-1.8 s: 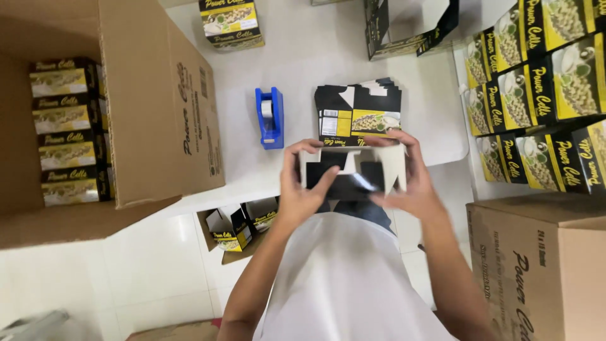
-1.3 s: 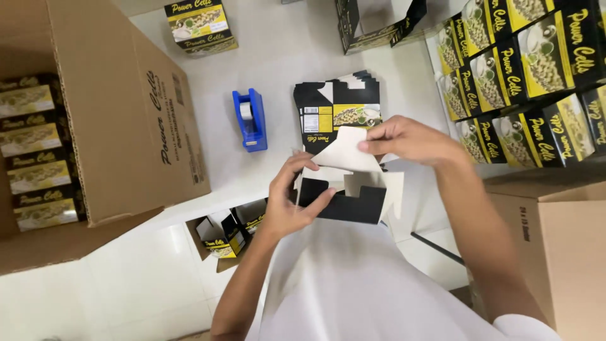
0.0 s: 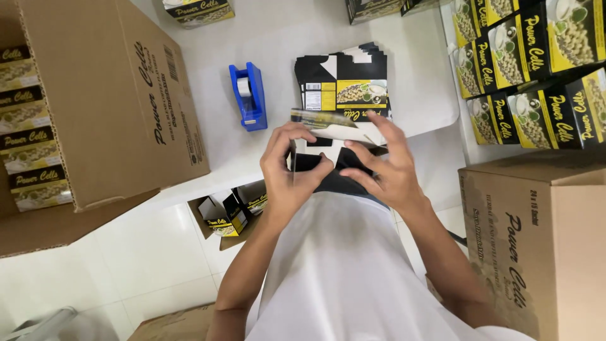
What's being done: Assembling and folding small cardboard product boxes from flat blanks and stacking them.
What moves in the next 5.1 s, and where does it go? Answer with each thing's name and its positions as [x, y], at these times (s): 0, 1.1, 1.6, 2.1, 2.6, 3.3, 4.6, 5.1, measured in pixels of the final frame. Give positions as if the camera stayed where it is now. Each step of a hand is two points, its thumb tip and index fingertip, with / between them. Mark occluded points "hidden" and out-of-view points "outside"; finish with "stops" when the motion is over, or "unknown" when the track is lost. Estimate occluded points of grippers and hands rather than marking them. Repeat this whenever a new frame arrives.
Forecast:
black and yellow Power Cells box: [336, 152] [355, 178] [362, 179] [362, 174] [361, 163] [359, 175] [321, 128] outside
left hand: [322, 156]/[310, 138] [348, 195]/[341, 167] [360, 196]/[351, 167] [359, 213]/[365, 161] [348, 196]/[351, 137] [353, 201]/[336, 141] [339, 127]/[352, 125] [314, 40]/[317, 38]
right hand: [343, 168]/[352, 140] [362, 155]/[372, 152] [358, 157]/[362, 153] [374, 149]/[379, 134] [349, 197]/[372, 161] [360, 177]/[362, 148] [357, 147]/[354, 127] [372, 142]/[369, 138]

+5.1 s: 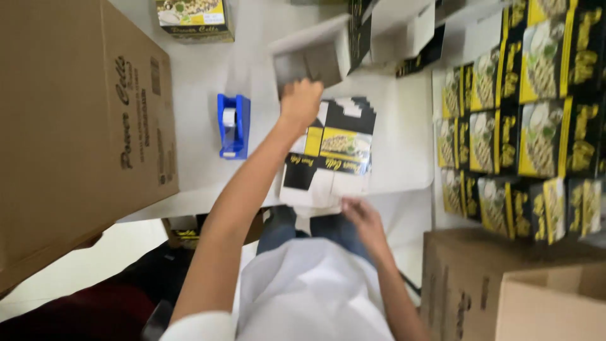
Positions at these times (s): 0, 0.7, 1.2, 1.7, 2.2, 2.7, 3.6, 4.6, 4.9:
black and yellow Power Cells box: [311, 59] [317, 33] stops
black and yellow Power Cells box: [331, 152] [333, 144] [322, 180] [330, 170] [280, 183] [312, 206] [327, 180] [288, 259] [293, 281]
left hand: [312, 96]/[315, 95] [318, 129]/[284, 107] [305, 141]/[301, 129] [250, 152]/[218, 136] [266, 148]/[241, 140] [287, 173]/[276, 155] [279, 187]/[276, 173] [285, 237]/[260, 182] [285, 233]/[288, 191]
right hand: [346, 206]/[344, 199] [343, 196]/[349, 171] [338, 190]/[365, 163] [372, 185]/[375, 175] [348, 204]/[361, 185] [350, 194]/[381, 172] [342, 203]/[340, 196] [353, 218]/[347, 189] [339, 249]/[352, 198]

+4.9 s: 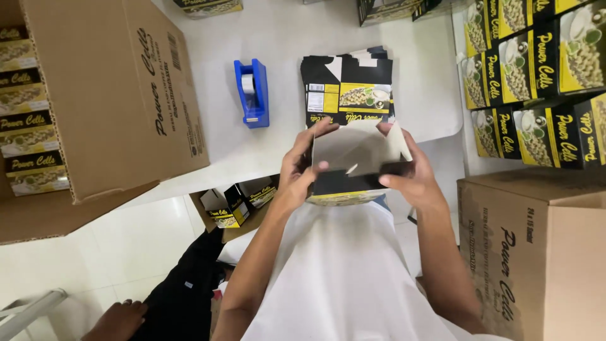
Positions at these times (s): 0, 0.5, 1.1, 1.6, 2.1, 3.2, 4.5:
black and yellow Power Cells box: [358, 166] [352, 167] [347, 175] [333, 164] [346, 154] [353, 175] [362, 175]
left hand: [328, 162]/[324, 124] [333, 150]/[310, 118] [346, 181]/[329, 155] [317, 152]/[308, 141] [330, 155]/[324, 139] [342, 166]/[336, 139] [364, 219]/[358, 165]
right hand: [381, 179]/[387, 127] [363, 172]/[386, 152] [359, 162]/[354, 159] [374, 160]/[360, 143] [355, 164]/[374, 145] [365, 156]/[369, 142] [379, 151]/[376, 140]

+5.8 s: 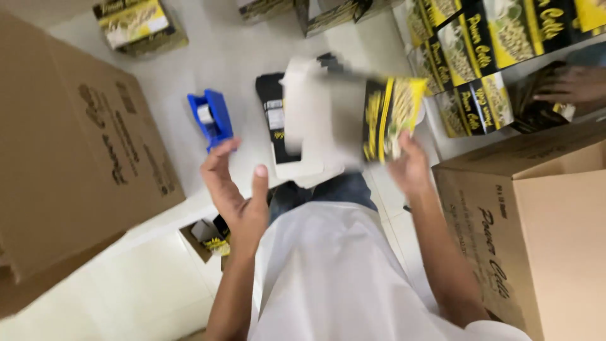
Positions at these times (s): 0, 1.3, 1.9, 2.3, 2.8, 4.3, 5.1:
black and yellow Power Cells box: [358, 118] [369, 18] stops
black and yellow Power Cells box: [276, 118] [276, 118] [301, 111] [289, 115] [252, 151] [266, 178] [277, 173]
left hand: [280, 172]/[238, 147] [312, 71]/[280, 66] [268, 116]/[252, 111] [245, 111]/[243, 105] [228, 133]/[195, 133] [246, 193]/[250, 140] [283, 165]/[265, 150]
right hand: [394, 140]/[387, 118] [351, 126]/[351, 116] [321, 138]/[335, 111] [324, 129]/[338, 104] [315, 145]/[310, 125] [313, 159]/[321, 103] [317, 165]/[303, 130]

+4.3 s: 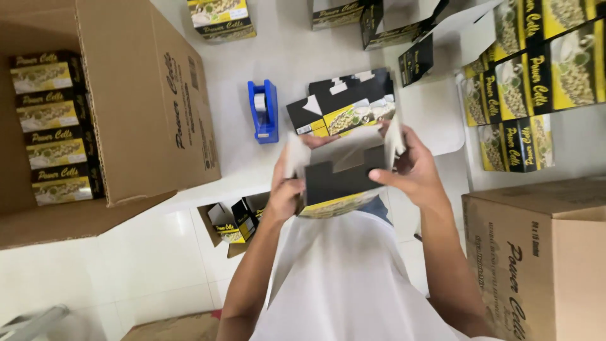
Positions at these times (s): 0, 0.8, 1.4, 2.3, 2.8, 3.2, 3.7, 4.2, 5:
black and yellow Power Cells box: [343, 175] [332, 172] [331, 144] [344, 176] [371, 198] [374, 209] [367, 204] [353, 211] [353, 214]
left hand: [309, 187]/[322, 140] [329, 172]/[316, 155] [314, 144]/[316, 137] [332, 175]/[321, 158] [351, 211]/[355, 162] [366, 214]/[357, 183] [368, 212]/[352, 181] [337, 214]/[323, 182] [347, 221]/[332, 186]
right hand: [372, 171]/[390, 122] [367, 179]/[362, 143] [373, 134]/[358, 132] [354, 192]/[354, 173] [382, 173]/[386, 162] [374, 178]/[370, 169] [365, 177]/[364, 171] [360, 194]/[357, 185] [364, 188]/[364, 192]

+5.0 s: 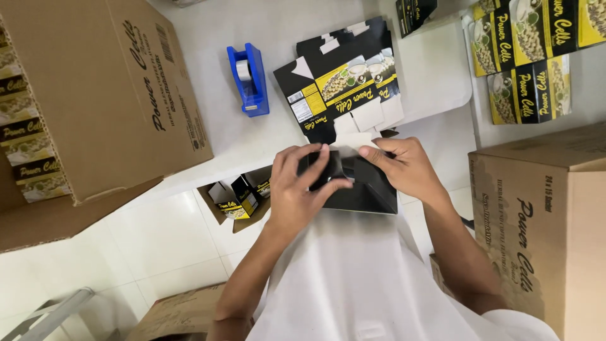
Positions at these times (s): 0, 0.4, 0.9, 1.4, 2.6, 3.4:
black and yellow Power Cells box: [352, 178] [351, 176] [308, 179] [304, 186] [319, 165] outside
left hand: [346, 186]/[328, 150] [349, 214]/[331, 158] [312, 211]/[275, 176] [307, 217]/[260, 172] [334, 233]/[315, 210] [322, 19]/[325, 10]
right hand: [363, 149]/[364, 154] [360, 146]/[356, 144] [308, 166]/[294, 141] [307, 163]/[292, 146] [357, 190]/[377, 136] [395, 138]/[397, 129]

